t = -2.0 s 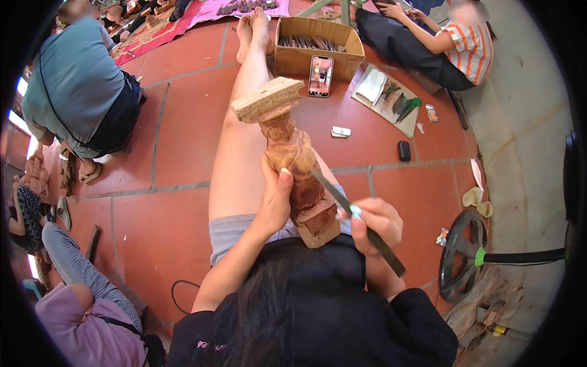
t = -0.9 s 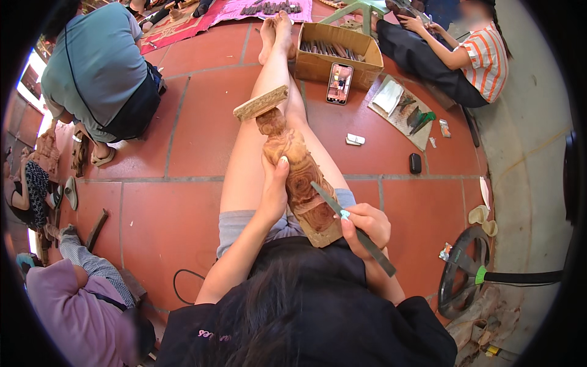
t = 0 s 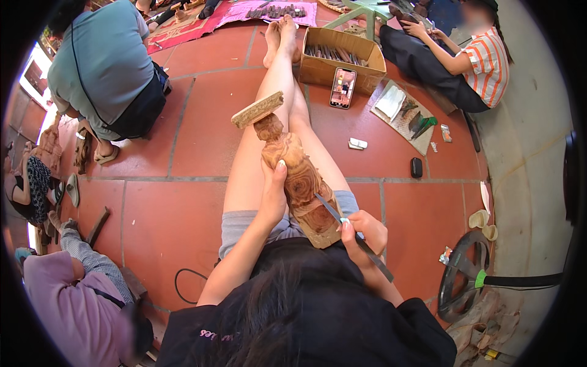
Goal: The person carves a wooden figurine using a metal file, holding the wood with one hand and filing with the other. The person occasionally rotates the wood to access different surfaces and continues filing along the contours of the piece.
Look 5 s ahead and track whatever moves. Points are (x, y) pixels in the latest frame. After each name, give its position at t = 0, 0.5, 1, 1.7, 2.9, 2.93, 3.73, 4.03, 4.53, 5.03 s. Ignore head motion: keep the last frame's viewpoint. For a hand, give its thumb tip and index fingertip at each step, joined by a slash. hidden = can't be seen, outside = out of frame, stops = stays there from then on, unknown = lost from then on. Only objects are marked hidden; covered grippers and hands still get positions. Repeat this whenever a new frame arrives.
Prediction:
carved wooden figurine: (294, 170) (295, 168) (295, 170) (293, 170) (306, 158) (305, 160) (294, 170) (291, 172) (280, 170) (277, 169)
flat metal file: (354, 236) (354, 230) (353, 234) (343, 233) (355, 225) (356, 228) (349, 241) (360, 246) (339, 209) (328, 204)
left hand: (273, 161)/(283, 148) (280, 160)/(283, 146) (279, 160)/(280, 143) (276, 155)/(279, 142) (302, 143)/(289, 134) (300, 144)/(288, 135) (286, 160)/(276, 148) (282, 162)/(271, 147) (296, 172)/(273, 148) (291, 177)/(278, 151)
right hand: (344, 222)/(349, 227) (343, 218)/(347, 224) (338, 222)/(344, 226) (331, 219)/(338, 225) (344, 208)/(344, 219) (343, 209)/(343, 220) (335, 225)/(336, 233) (340, 227)/(343, 231) (324, 204)/(325, 190) (310, 204)/(315, 188)

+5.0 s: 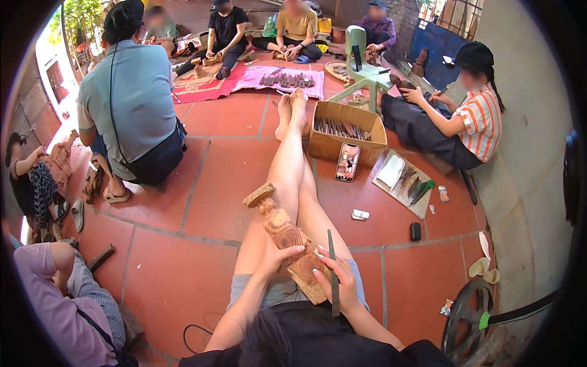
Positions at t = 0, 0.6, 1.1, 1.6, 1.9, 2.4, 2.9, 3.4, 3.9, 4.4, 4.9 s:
carved wooden figurine: (289, 241) (291, 242) (296, 240) (296, 240) (294, 240) (302, 239) stops
flat metal file: (334, 273) (335, 273) (338, 272) (374, 263) (385, 255) (359, 236) (361, 220) (344, 220) (348, 231) (350, 244) (344, 250)
left hand: (301, 249)/(289, 225) (286, 237)/(284, 224) (269, 225)/(293, 220) (303, 250)/(289, 216) (296, 239)/(289, 219) (279, 226)/(284, 215) stops
right hand: (317, 273)/(323, 259) (319, 273)/(324, 258) (327, 268)/(329, 253) (380, 258)/(361, 249) (394, 258)/(376, 252) (365, 238)/(357, 229) (364, 227)/(356, 202) (323, 223)/(323, 222) (328, 223)/(338, 223) (333, 228)/(331, 234) (328, 237)/(326, 240)

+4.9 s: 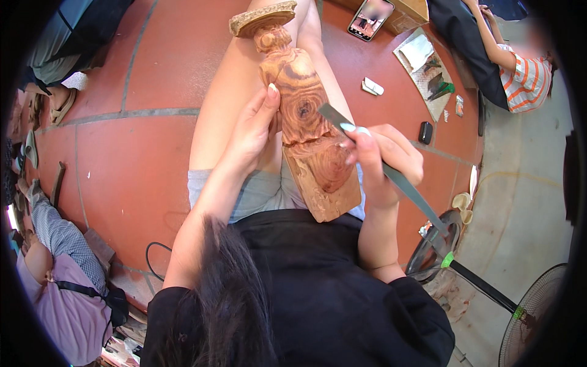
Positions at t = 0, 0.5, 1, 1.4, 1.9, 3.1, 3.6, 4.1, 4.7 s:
flat metal file: (385, 167) (391, 189) (389, 185) (397, 182) (386, 167) (359, 165) (356, 166) (377, 178) (377, 149)
right hand: (362, 132)/(356, 137) (350, 146)/(352, 148) (352, 139)/(350, 147) (371, 140)/(353, 145) (389, 160)/(344, 135) (326, 143)/(346, 161) (326, 143)/(345, 162) (366, 166)/(356, 156) (364, 132)/(363, 96)

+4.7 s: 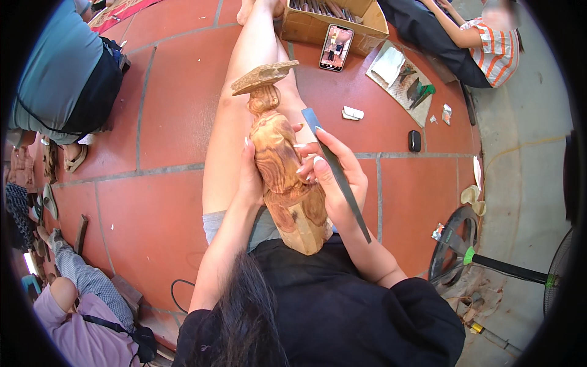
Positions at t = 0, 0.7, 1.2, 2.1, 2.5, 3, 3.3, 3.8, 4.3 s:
carved wooden figurine: (278, 158) (257, 149) (258, 151) (261, 153) (264, 152) (265, 153) (265, 152) (267, 152) (269, 150)
flat metal file: (338, 172) (331, 173) (323, 193) (328, 196) (330, 198) (346, 200) (336, 186) (350, 191) (363, 190)
left hand: (237, 134)/(293, 126) (221, 147)/(274, 108) (224, 151)/(265, 115) (230, 142)/(259, 111) (236, 136)/(260, 112) (241, 132)/(263, 113) (241, 132)/(262, 112) (247, 133)/(266, 115) (250, 132)/(268, 114)
right hand: (322, 162)/(317, 132) (318, 171)/(310, 128) (284, 181)/(281, 167) (295, 179)/(290, 172) (297, 182)/(293, 174) (307, 184)/(304, 175) (299, 176)/(294, 165) (310, 183)/(306, 173) (312, 182)/(307, 172)

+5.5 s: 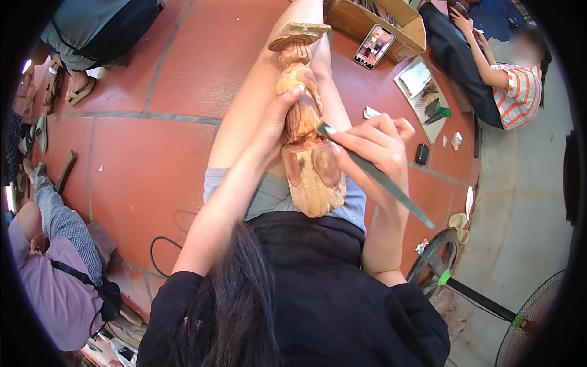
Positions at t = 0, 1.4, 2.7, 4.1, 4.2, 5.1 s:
carved wooden figurine: (303, 118) (305, 119) (286, 117) (291, 117) stops
flat metal file: (378, 174) (376, 169) (375, 151) (349, 188) (349, 188) (359, 183)
left hand: (298, 87)/(312, 88) (300, 88)/(312, 90) (252, 95)/(298, 80) (263, 89)/(303, 81) (263, 89)/(302, 80) (271, 85)/(304, 85)
right hand: (340, 148)/(339, 137) (338, 145)/(338, 135) (361, 141)/(343, 137) (317, 159)/(322, 147) (317, 158)/(321, 146) (323, 158)/(324, 148)

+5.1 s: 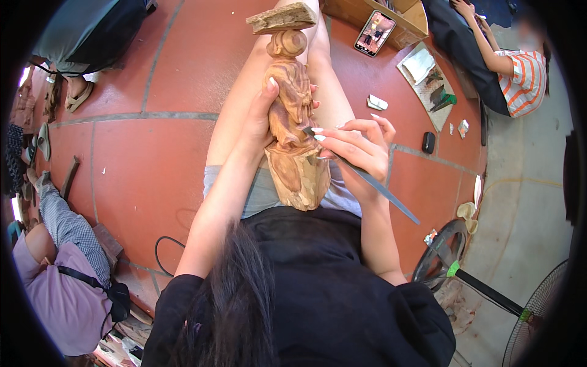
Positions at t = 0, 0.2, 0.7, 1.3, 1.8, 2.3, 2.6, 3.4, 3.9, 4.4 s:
flat metal file: (363, 174) (357, 172) (350, 174) (355, 170) (364, 163) (353, 147) (369, 136) (386, 135) (387, 142) (388, 134)
left hand: (264, 76)/(301, 74) (271, 72)/(302, 74) (278, 70)/(302, 73) (275, 71)/(301, 74) (283, 82)/(299, 78) (288, 76)/(307, 73) (292, 68)/(311, 66) (274, 78)/(305, 82) (267, 79)/(294, 78) (270, 78)/(293, 77)
right hand: (323, 149)/(324, 139) (319, 146)/(320, 135) (316, 135)/(319, 124) (313, 131)/(315, 125) (320, 136)/(316, 125) (320, 130)/(318, 122) (335, 126)/(336, 117) (370, 118)/(351, 104) (364, 122)/(344, 111) (364, 118)/(347, 107)

